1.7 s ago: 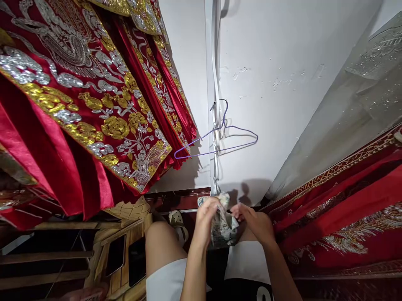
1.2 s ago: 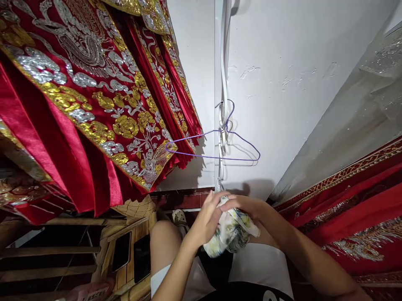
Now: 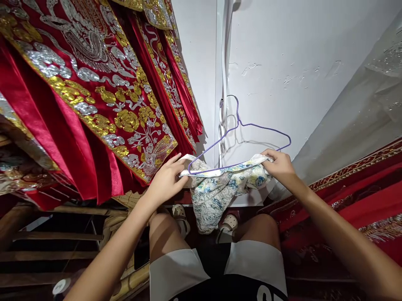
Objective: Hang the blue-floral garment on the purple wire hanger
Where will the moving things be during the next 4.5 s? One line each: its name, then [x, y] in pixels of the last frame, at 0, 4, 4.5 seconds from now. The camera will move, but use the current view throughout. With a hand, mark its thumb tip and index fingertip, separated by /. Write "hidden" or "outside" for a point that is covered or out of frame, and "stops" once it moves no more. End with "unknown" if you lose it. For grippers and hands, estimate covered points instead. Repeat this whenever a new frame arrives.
blue-floral garment: [220, 188] [207, 184] [208, 185]
purple wire hanger: [239, 144] [222, 142] [222, 145]
left hand: [189, 180]/[185, 179] [208, 201]/[208, 196] [200, 214]/[198, 201]
right hand: [262, 161]/[258, 160] [225, 208]/[221, 217] [220, 210]/[221, 218]

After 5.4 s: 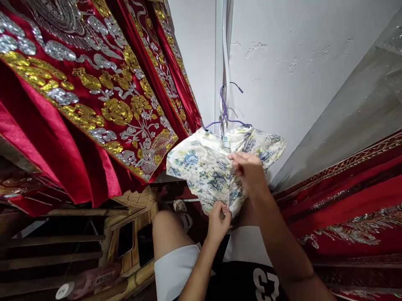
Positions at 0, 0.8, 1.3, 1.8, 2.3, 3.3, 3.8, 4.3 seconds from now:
blue-floral garment: [221, 170] [220, 161] [221, 181] [250, 207] [228, 197] [224, 186] [241, 172] [226, 173]
purple wire hanger: [225, 127] [225, 127] [206, 132] [220, 133] [220, 133] [240, 140] [226, 126] [222, 127]
left hand: [226, 210]/[227, 213] [198, 138]/[201, 143] [178, 186]/[182, 185] [240, 207]/[240, 194] [208, 203]/[207, 209] [194, 143]/[201, 143] [182, 130]/[183, 133] [188, 132]/[189, 137]
right hand: [230, 154]/[229, 161] [226, 163]/[233, 173] [236, 202]/[239, 210] [247, 191]/[227, 203] [237, 159]/[235, 148] [256, 165]/[250, 147] unknown

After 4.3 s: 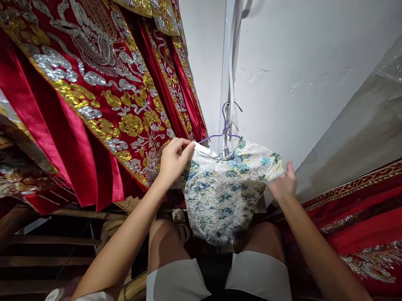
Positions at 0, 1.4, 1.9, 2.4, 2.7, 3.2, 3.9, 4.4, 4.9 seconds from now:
blue-floral garment: [226, 186] [217, 180] [223, 193] [216, 188] [217, 188] [228, 177] [228, 182] [229, 183] [224, 176]
purple wire hanger: [225, 140] [244, 137] [231, 148] [231, 148] [231, 148] [231, 148] [231, 148] [231, 148] [226, 144]
left hand: [192, 144]/[192, 148] [183, 175]/[200, 175] [210, 221]/[209, 212] [212, 226]/[206, 210] [203, 215]/[197, 210] [231, 227]/[228, 237] [233, 224]/[231, 232] [234, 154]/[237, 154] [173, 161]/[175, 164]
right hand: [288, 158]/[268, 156] [270, 166]/[281, 159] [242, 216]/[236, 201] [229, 212]/[232, 228] [236, 218]/[239, 233] unknown

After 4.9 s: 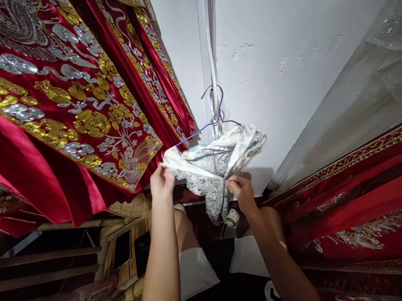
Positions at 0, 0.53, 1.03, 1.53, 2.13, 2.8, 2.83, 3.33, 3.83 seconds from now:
blue-floral garment: [217, 169] [237, 205] [234, 213] [214, 195] [222, 186] [212, 186] [212, 186] [219, 193] [242, 181]
purple wire hanger: [215, 135] [221, 140] [221, 140] [221, 140] [236, 137] [230, 142] [230, 142] [229, 142] [225, 132]
left hand: [162, 159]/[163, 163] [223, 185]/[226, 189] [226, 214]/[229, 214] [179, 187]/[184, 191] [175, 167]/[184, 162] [155, 155]/[168, 143] [153, 154]/[165, 141] [180, 145]/[188, 149] [180, 135]/[177, 137]
right hand: [228, 182]/[230, 190] [244, 209]/[251, 220] [236, 198]/[236, 194] [243, 157]/[243, 161] [257, 162]/[254, 163] [246, 167]/[245, 170] [246, 167]/[245, 170] [262, 174]/[263, 144] [273, 144]/[265, 156]

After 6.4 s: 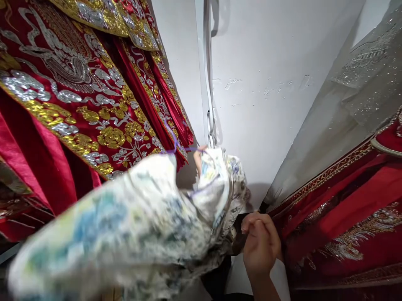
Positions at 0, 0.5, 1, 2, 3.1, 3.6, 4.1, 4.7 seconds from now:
blue-floral garment: hidden [201, 199] [197, 192] [209, 182] [206, 180] [221, 203] [217, 227] [207, 210]
purple wire hanger: hidden hidden [212, 150] [210, 143] [200, 151] [196, 152] [204, 151] [204, 151]
right hand: [252, 218]/[244, 223] [228, 218]/[225, 226] [221, 212]/[224, 227] [216, 170]/[218, 184] [220, 199]/[226, 211] [225, 234]/[229, 248] [211, 242]/[214, 232] [225, 170]/[217, 162]

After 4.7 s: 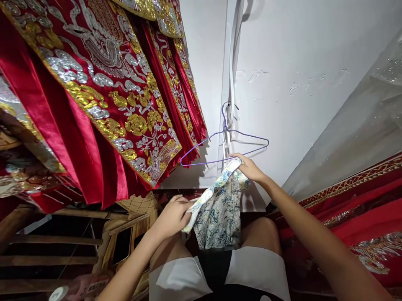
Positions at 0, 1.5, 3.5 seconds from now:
blue-floral garment: [219, 205] [205, 199] [235, 178]
purple wire hanger: [225, 145] [229, 151] [227, 134]
left hand: [187, 214]/[193, 216] [163, 171]/[166, 178] [180, 143]/[192, 151]
right hand: [238, 166]/[231, 159] [245, 173]/[247, 176] [296, 130]/[291, 130]

